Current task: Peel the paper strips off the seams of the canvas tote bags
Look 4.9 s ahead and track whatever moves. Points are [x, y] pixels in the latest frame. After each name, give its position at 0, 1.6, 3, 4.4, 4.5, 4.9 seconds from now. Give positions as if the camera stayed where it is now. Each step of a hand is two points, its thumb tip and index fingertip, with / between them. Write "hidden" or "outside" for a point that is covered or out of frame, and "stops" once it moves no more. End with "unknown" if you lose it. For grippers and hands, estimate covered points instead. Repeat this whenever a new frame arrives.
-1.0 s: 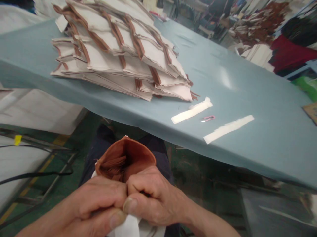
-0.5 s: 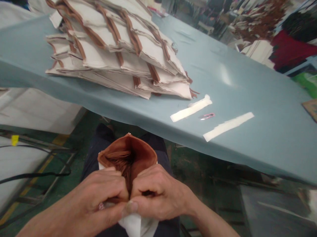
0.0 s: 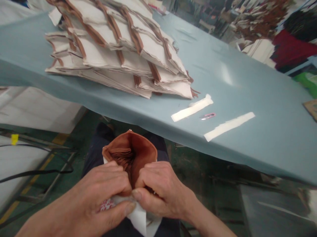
white canvas tote bag with brown lining: [131, 163] [141, 176] [130, 173] [126, 156] [131, 155] [120, 160]
right hand: [130, 193]/[143, 201] [149, 149]/[144, 143] [112, 199]/[109, 212] [146, 162]/[148, 170] [144, 163]/[148, 170] [133, 173]/[137, 169]

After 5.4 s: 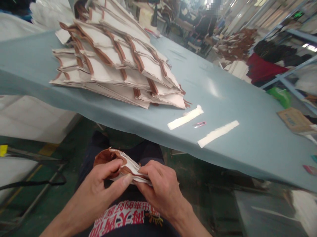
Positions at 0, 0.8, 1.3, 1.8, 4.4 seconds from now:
white canvas tote bag with brown lining: [125, 166] [126, 166] [124, 165] [127, 164] [124, 147]
left hand: [133, 174]/[133, 182] [134, 172]/[132, 183] [132, 171]/[129, 184] [135, 172]/[133, 187] [80, 162]/[85, 155]
right hand: [135, 175]/[138, 180] [134, 178]/[138, 174] [134, 173]/[135, 178] [137, 178]/[137, 177] [121, 145]/[122, 153]

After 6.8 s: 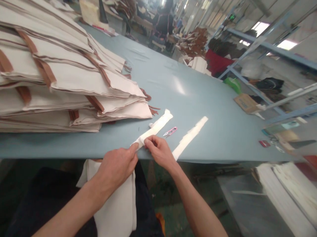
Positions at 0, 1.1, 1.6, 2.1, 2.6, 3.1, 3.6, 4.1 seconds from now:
white canvas tote bag with brown lining: [114, 204] [114, 204] [114, 204] [114, 204] [114, 204] [114, 204] [114, 204] outside
white paper strip: [154, 130] [185, 99] [162, 121] [88, 207] [83, 227] outside [87, 220] outside
left hand: [132, 153]/[135, 148] [131, 154]/[133, 149] [126, 151]/[130, 145] [91, 201]/[82, 163] outside outside outside outside
right hand: [144, 140]/[145, 148] [202, 85]/[199, 89] [167, 92]/[174, 109] unknown

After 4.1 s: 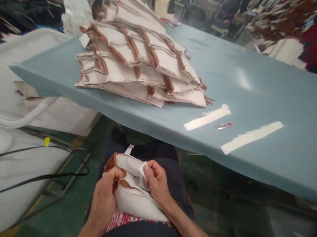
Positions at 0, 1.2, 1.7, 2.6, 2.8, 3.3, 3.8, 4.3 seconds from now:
white canvas tote bag with brown lining: [133, 188] [138, 171] [138, 171] [138, 170] [138, 167] [137, 168] [136, 171] [134, 174]
white paper strip: [144, 175] [150, 174] [147, 176] [148, 174] [148, 174] [150, 174] [151, 188] [156, 200]
left hand: [115, 167]/[122, 187] [141, 167]/[144, 183] [138, 165]/[131, 188] [137, 166]/[137, 182] [142, 170]/[145, 176] [139, 171]/[147, 177] [137, 176]/[142, 186] [143, 181]/[147, 192]
right hand: [143, 164]/[143, 175] [147, 169]/[149, 176] [142, 169]/[145, 175] [145, 165]/[144, 171] [146, 165]/[145, 172] [144, 169]/[148, 176] [137, 172]/[147, 175] [137, 171]/[154, 181]

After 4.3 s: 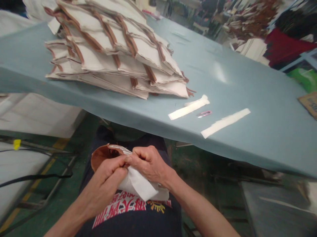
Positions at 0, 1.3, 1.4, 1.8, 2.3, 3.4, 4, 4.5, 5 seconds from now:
white canvas tote bag with brown lining: [125, 170] [123, 168] [124, 168] [128, 176] [123, 178] [119, 176] [119, 177] [126, 178] [125, 174]
white paper strip: [141, 183] [132, 176] [131, 173] [123, 146] [122, 166] [126, 171] [126, 171] [134, 180] [134, 179]
left hand: [127, 168]/[133, 178] [129, 170]/[128, 182] [128, 168]/[126, 183] [120, 170]/[123, 185] [119, 170]/[123, 176] [132, 180]/[124, 189] [131, 181]/[129, 187] [128, 175]/[126, 183] unknown
right hand: [120, 158]/[139, 167] [133, 174]/[137, 176] [128, 169]/[131, 167] [134, 135]/[132, 137] [141, 164]/[141, 161] [124, 185]/[126, 188] [126, 178]/[127, 172] [138, 164]/[142, 172] [183, 157]/[180, 166]

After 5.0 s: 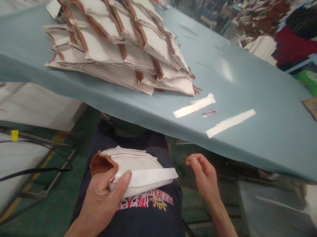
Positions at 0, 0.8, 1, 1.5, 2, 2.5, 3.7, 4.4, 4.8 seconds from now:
white canvas tote bag with brown lining: [129, 171] [126, 165] [120, 169] [115, 177] [120, 173] [125, 168] [118, 153] [119, 158] [121, 159]
white paper strip: [138, 177] [137, 175] [137, 184] [144, 205] [137, 190] [130, 175] [123, 159] [128, 167] [128, 166]
right hand: [189, 156]/[185, 164] [122, 187]/[128, 165] [117, 190]/[118, 170] [129, 174]/[109, 153] [129, 163]/[119, 135] [100, 201]/[110, 145] [128, 159]/[127, 164] [125, 168]/[134, 175] [123, 169]/[135, 173]

